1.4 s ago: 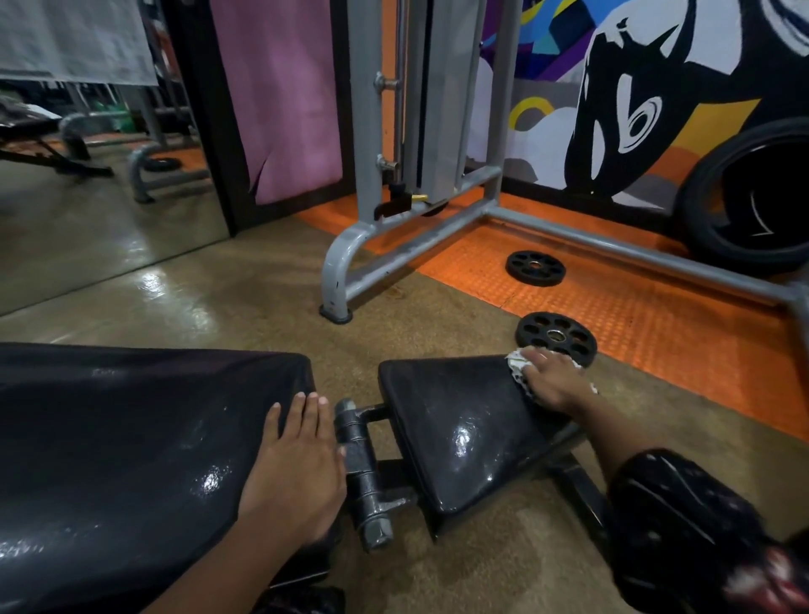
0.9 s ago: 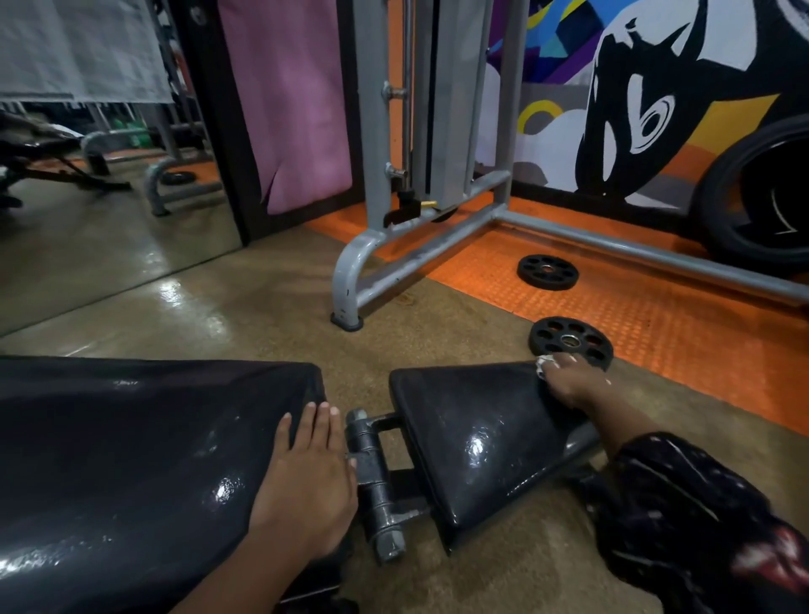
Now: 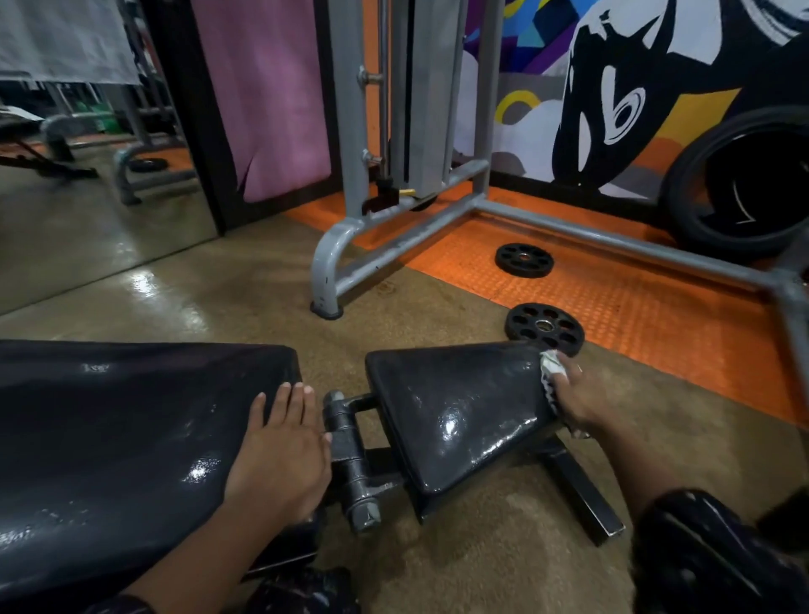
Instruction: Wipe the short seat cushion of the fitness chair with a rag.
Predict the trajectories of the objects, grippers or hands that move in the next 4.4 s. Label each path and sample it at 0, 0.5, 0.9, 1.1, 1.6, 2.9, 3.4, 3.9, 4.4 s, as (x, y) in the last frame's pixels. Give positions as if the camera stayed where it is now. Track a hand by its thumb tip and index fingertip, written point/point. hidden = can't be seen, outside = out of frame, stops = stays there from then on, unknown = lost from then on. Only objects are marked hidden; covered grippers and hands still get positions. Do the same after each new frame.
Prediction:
white patterned rag: (552, 377) (543, 383) (495, 417) (513, 389) (476, 409) (449, 446) (447, 451) (430, 446) (427, 425)
right hand: (553, 367)/(557, 355) (539, 389)/(540, 369) (489, 441)/(475, 406) (480, 387)/(487, 366) (449, 416)/(449, 390) (446, 469)/(435, 433) (444, 484)/(424, 445) (412, 474)/(396, 437) (403, 450)/(393, 416)

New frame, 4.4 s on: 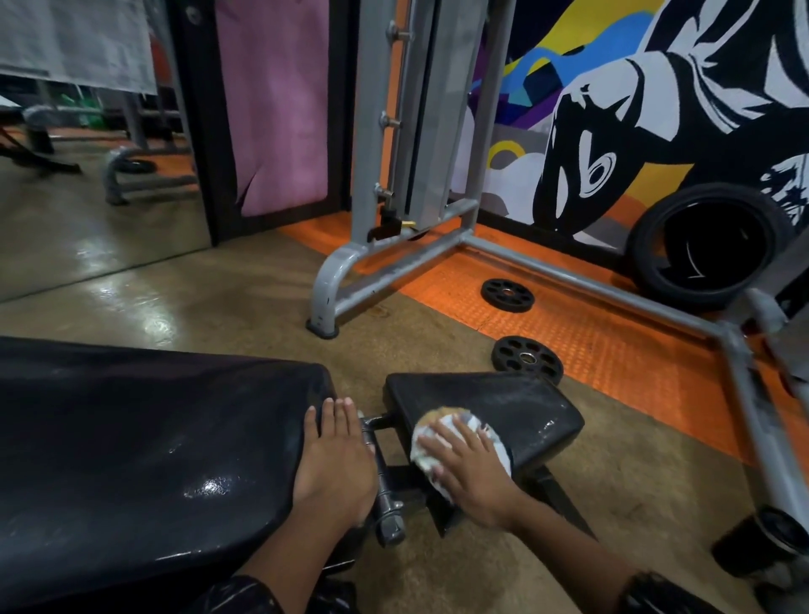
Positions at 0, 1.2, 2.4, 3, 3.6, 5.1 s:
white patterned rag: (455, 443) (499, 437) (514, 461) (470, 489) (465, 512) outside
left hand: (371, 438)/(348, 393) (364, 429)/(343, 386) (364, 430)/(342, 394) (373, 433)/(363, 390) (369, 449)/(375, 405) outside
right hand: (436, 465)/(421, 434) (497, 456)/(482, 430) (510, 454)/(533, 450) (468, 481)/(502, 492) (465, 509)/(447, 503) outside

